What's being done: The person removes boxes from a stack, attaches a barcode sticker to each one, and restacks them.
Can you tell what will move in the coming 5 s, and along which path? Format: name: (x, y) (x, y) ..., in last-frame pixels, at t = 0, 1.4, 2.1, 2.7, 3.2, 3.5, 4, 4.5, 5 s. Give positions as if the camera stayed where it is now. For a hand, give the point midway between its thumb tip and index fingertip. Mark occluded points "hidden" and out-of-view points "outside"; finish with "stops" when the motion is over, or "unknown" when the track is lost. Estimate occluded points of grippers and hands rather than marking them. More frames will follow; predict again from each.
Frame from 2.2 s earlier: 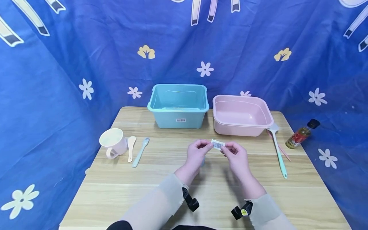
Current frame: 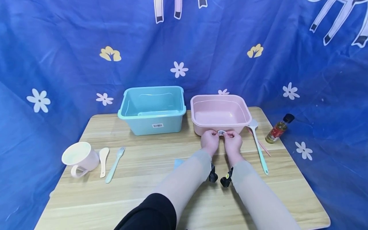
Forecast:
right hand: (216, 134) (215, 131) (214, 131) (216, 131) (217, 132) (218, 132) (218, 134) (216, 134) (224, 133)

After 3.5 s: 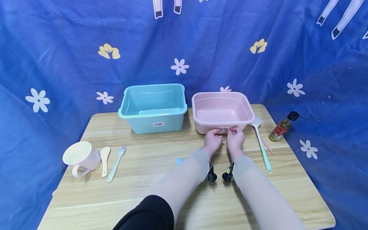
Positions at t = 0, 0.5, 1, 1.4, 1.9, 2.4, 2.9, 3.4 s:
white barcode sticker: (224, 131) (224, 130) (224, 130) (224, 130) (224, 130) (224, 130) (236, 120) hidden
pink plastic box: (223, 112) (223, 112) (223, 112) (223, 112) (223, 112) (224, 114) (234, 101) hidden
left hand: (212, 134) (212, 134) (215, 132) (207, 134) (180, 121) (187, 122) (191, 110) unknown
right hand: (219, 130) (220, 132) (218, 132) (226, 132) (252, 119) (245, 118) (260, 101) unknown

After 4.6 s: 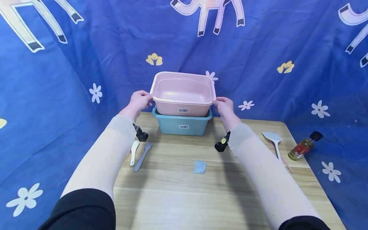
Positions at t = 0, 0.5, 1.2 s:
left hand: (142, 95) (145, 104) unknown

